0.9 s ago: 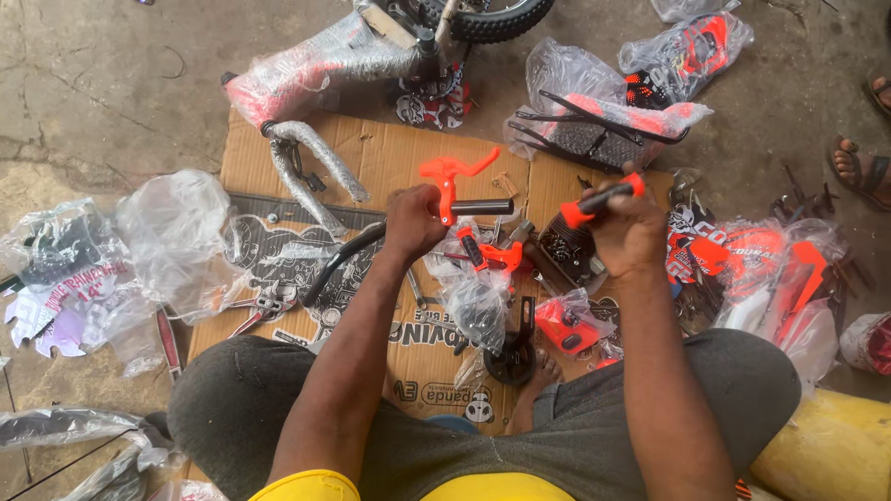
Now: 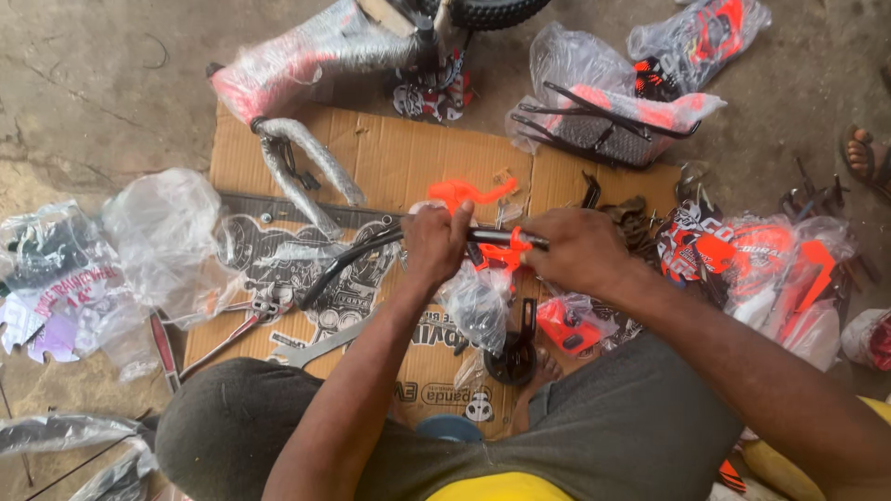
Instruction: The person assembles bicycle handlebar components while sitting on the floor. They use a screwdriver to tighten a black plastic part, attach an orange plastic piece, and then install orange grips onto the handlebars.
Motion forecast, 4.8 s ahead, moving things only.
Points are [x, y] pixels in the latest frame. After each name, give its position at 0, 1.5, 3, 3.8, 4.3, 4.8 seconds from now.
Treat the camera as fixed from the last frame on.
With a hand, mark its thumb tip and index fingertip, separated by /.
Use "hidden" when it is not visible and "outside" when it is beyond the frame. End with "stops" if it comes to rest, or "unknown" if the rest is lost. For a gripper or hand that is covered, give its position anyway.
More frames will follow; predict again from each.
black curved handlebar: [376, 239] [354, 239] [408, 227] [459, 269] [426, 254] [387, 264]
black and orange grip: [546, 245] [476, 191] [506, 205] [398, 57] [301, 125] [295, 232]
orange brake lever: [464, 195] [439, 172] [461, 180] [364, 110] [300, 176] [300, 262]
left hand: [468, 203]/[456, 235] [419, 192]/[417, 201] [419, 204]/[419, 229] [406, 158]/[441, 179] [380, 190]/[392, 200] [383, 249]/[388, 264]
right hand: [531, 256]/[528, 228] [459, 199]/[459, 190] [514, 168]/[515, 173] [519, 323]/[517, 298] [534, 297]/[521, 281] [475, 243]/[466, 239]

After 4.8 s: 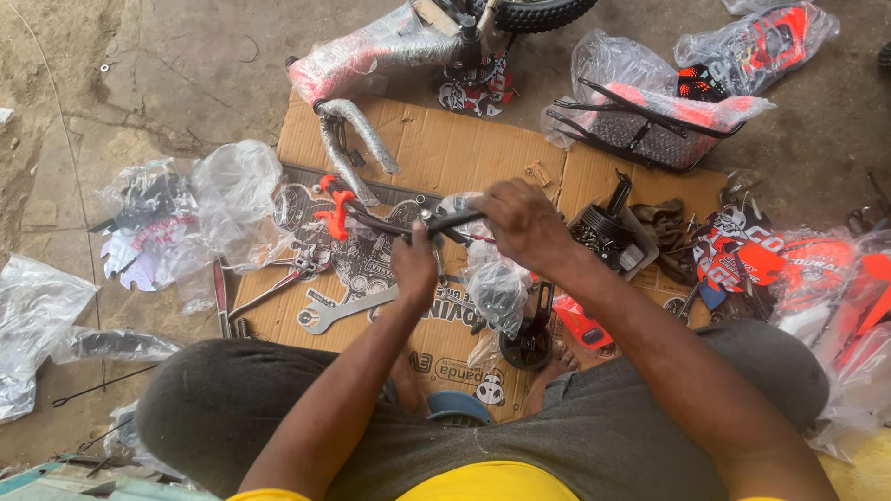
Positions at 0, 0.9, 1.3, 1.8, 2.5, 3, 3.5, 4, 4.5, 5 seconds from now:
orange brake lever: [523, 241] [522, 247] [532, 252] [526, 223] [541, 221] [568, 165] [566, 182] [506, 185] [501, 228] [498, 180]
left hand: [412, 222]/[416, 238] [478, 216]/[464, 218] [488, 216]/[484, 184] [503, 215]/[511, 168] [503, 203]/[495, 195] [500, 208]/[491, 203] [490, 223]/[481, 216] [479, 240]/[474, 234] [488, 260]/[482, 246] [484, 232]/[482, 220]
right hand: [491, 212]/[482, 209] [532, 241]/[520, 236] [535, 240]/[536, 233] [544, 179]/[530, 199] [550, 245]/[547, 216] [595, 181]/[584, 167] [538, 197]/[536, 198] [488, 208]/[481, 224] [476, 246]/[477, 238] [479, 207]/[482, 216]

